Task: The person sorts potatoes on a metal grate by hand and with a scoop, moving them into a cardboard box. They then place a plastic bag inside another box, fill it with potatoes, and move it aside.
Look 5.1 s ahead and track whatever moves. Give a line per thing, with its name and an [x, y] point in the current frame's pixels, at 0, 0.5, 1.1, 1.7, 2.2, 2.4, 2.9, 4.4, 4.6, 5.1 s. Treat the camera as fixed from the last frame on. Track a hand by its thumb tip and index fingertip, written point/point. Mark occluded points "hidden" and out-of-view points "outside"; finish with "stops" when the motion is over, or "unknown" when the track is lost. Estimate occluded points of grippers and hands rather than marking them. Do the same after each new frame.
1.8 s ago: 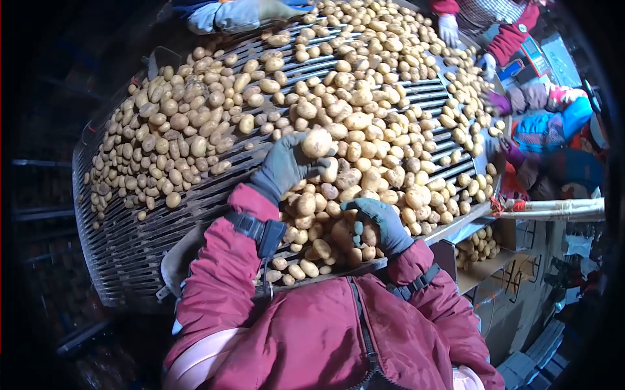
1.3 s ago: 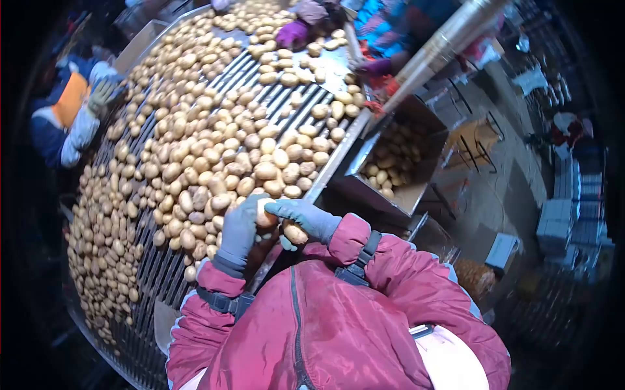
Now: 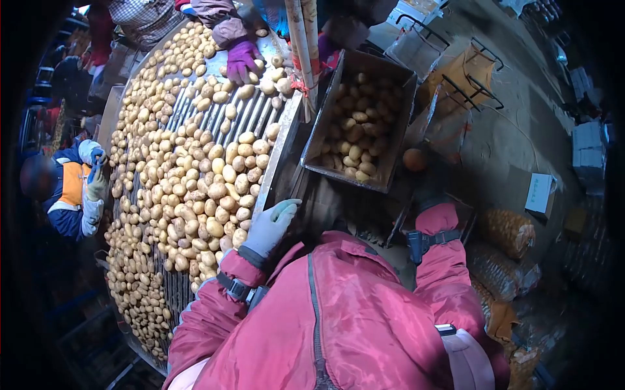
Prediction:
large round potato: [415, 159] [351, 169] hidden hidden hidden hidden hidden hidden hidden hidden
small blemished potato: hidden hidden hidden hidden hidden hidden hidden [206, 224] [221, 217] [297, 225]
left hand: [292, 212]/[296, 204] [289, 216]/[292, 208] [282, 219]/[284, 211] [215, 245]/[217, 237] [190, 284]/[187, 278] [185, 279]/[181, 274] [177, 250]/[169, 244] [190, 247]/[173, 242] [209, 248]/[199, 246] [197, 246]/[189, 239]
right hand: [415, 149]/[402, 142] [359, 161]/[340, 161] [426, 149]/[430, 137] [253, 198]/[248, 203] [211, 247]/[214, 246] [205, 253]/[210, 256] [204, 253]/[208, 249] [190, 214]/[195, 228] [204, 203]/[210, 217] [289, 220]/[283, 207]

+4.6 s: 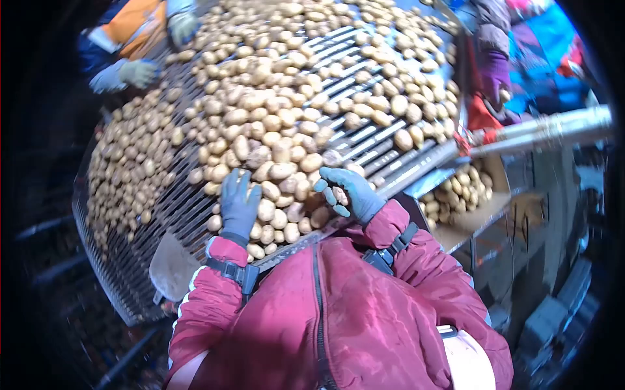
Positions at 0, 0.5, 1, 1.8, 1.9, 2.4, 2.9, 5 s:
small blemished potato: [339, 195] [386, 245] hidden hidden hidden hidden hidden hidden
oval tan potato: hidden hidden hidden hidden hidden [352, 166] [366, 164] [438, 202]
pale yellow potato: hidden hidden hidden hidden hidden hidden [269, 97] [455, 190]
left hand: [251, 187]/[241, 177] [251, 183]/[246, 170] [251, 180]/[245, 175] [268, 203]/[252, 179] [277, 195]/[260, 169] [322, 152]/[297, 125] [273, 102]/[263, 83] [229, 173]/[230, 165]
right hand: [330, 167]/[322, 183] [387, 239]/[384, 223] [446, 291]/[448, 286] [316, 196]/[306, 177] [321, 197]/[313, 180] [350, 149]/[344, 154] [355, 146]/[345, 146] [452, 190]/[442, 189]

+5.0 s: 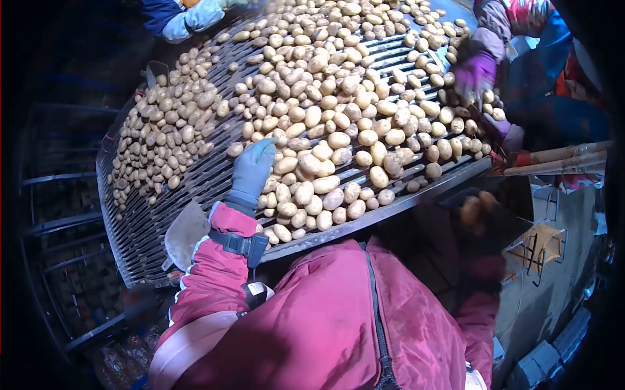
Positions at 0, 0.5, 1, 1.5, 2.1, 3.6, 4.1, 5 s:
left hand: [274, 149]/[276, 142] [328, 186]/[324, 164] [312, 147]/[289, 127] [332, 82]/[317, 67] [296, 166]/[278, 144] [269, 203]/[244, 192] [359, 147]/[342, 118] [312, 160]/[305, 139]
right hand: [485, 202]/[476, 200] [378, 161]/[372, 152] [349, 147]/[340, 146] [378, 124]/[368, 123] [382, 67]/[375, 67] [285, 245]/[278, 228] [365, 149]/[360, 139] [361, 156]/[351, 160]

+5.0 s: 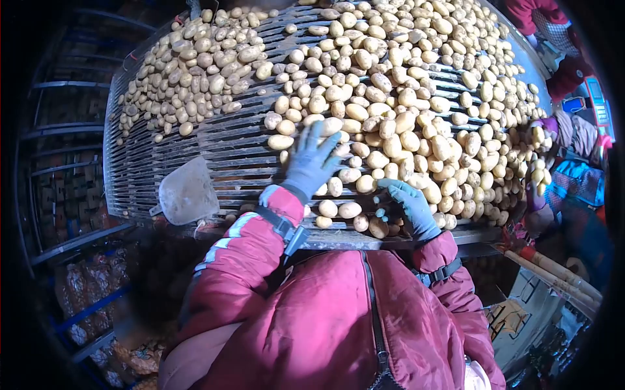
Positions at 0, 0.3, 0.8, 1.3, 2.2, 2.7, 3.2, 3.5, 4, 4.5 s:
metal scoop: [187, 192] [187, 192] [194, 189] [196, 179] [364, 192] [400, 216] [407, 218] [400, 217] [412, 216] [412, 218]
small potato: hidden hidden [232, 218] [232, 218] [236, 213] [384, 238] [393, 217] [422, 223] [404, 244] [397, 240]
small potato: hidden hidden hidden hidden hidden hidden [279, 186] [285, 181] [300, 184] [385, 205]
left hand: [340, 164]/[341, 140] [279, 161]/[276, 146] [195, 179]/[180, 157] [177, 166]/[178, 162] [239, 216]/[233, 209] [307, 227]/[306, 220] [268, 203]/[263, 185] [291, 187]/[286, 174] [304, 190]/[301, 179] [366, 202]/[362, 182]
right hand: [392, 188]/[380, 185] [392, 186]/[382, 182] [358, 198]/[349, 194] [330, 212]/[323, 206] [384, 235]/[386, 223] [401, 258]/[403, 244] [408, 260]/[408, 247] [409, 258]/[405, 249] [419, 266]/[415, 256] [423, 264]/[421, 252]

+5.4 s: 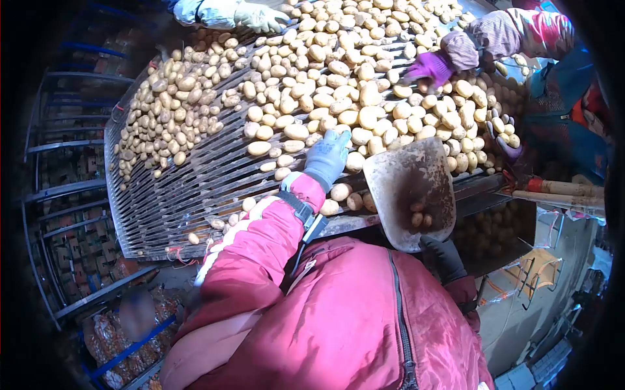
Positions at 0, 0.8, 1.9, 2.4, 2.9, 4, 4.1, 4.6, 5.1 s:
metal scoop: [411, 193] [421, 188] [432, 186] [438, 191] [439, 190] [439, 159] [437, 153] [423, 146] [425, 145]
small round potato: [342, 131] [399, 175] hidden hidden hidden hidden hidden hidden hidden
left hand: [344, 153]/[344, 136] [363, 158]/[361, 144] [395, 164]/[393, 143] [375, 140]/[375, 128] [388, 113]/[385, 106] [341, 186]/[346, 167] [325, 171]/[328, 158] [325, 153]/[324, 129] [337, 109]/[331, 88]
right hand: [425, 237]/[423, 233] [432, 236]/[429, 240] [443, 236]/[440, 237] [432, 212]/[429, 212] [433, 232]/[430, 233] [438, 204]/[432, 206] [435, 199]/[429, 201] [422, 190]/[415, 193] [420, 189]/[414, 192]

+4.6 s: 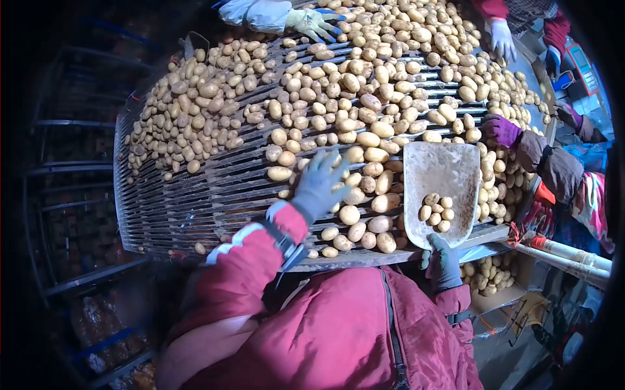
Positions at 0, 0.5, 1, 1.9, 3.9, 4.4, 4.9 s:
small yellow potato: hidden hidden [327, 139] [421, 182] hidden hidden hidden
left hand: [346, 188]/[347, 164] [365, 147]/[361, 123] [329, 151]/[328, 139] [398, 175]/[396, 148] [353, 119]/[351, 102] [332, 138]/[330, 115] [422, 133]/[427, 116]

